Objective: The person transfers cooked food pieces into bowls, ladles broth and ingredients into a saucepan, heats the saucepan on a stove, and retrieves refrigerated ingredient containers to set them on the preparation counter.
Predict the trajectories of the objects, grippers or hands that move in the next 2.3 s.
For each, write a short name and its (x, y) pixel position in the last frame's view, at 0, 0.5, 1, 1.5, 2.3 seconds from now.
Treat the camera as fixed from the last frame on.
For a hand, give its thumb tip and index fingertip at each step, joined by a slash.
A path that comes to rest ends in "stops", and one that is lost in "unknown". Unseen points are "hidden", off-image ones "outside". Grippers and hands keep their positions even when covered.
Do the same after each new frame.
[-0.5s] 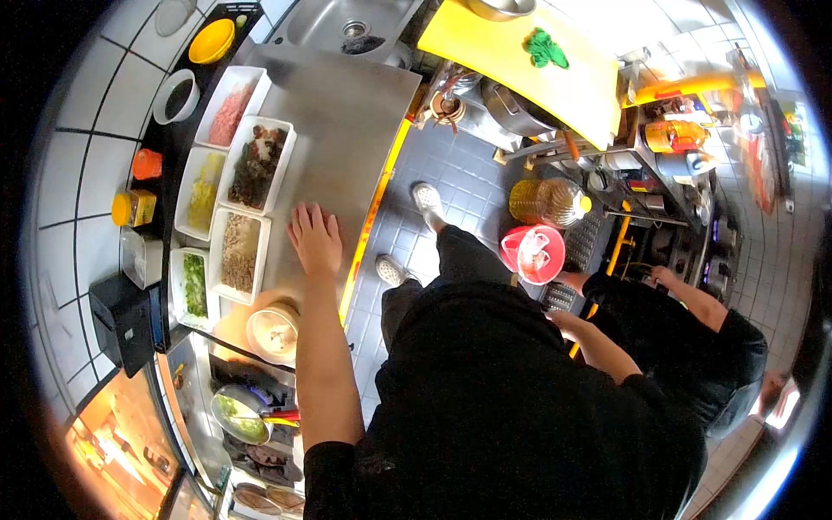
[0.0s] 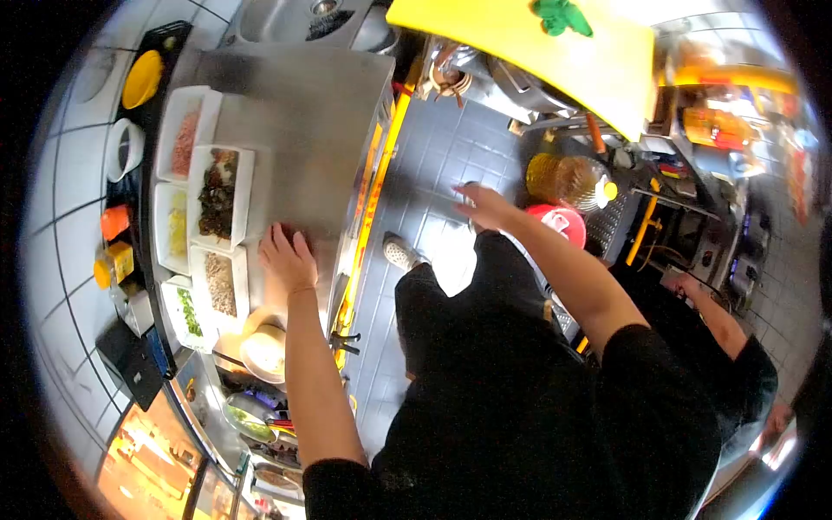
stainless steel cabinet door: (359, 214) (368, 185) (361, 220) (361, 222) hidden
white plastic bowl: hidden hidden (328, 193) (332, 190) (443, 139)
left hand: (298, 234)/(278, 223) (310, 216)/(293, 212) (314, 220)/(296, 211) (309, 221)/(292, 212) (300, 222)/(283, 214)
right hand: (455, 208)/(455, 187) (364, 199)/(356, 165) (359, 249)/(345, 233) (316, 199)/(310, 192) (462, 142)/(468, 137)

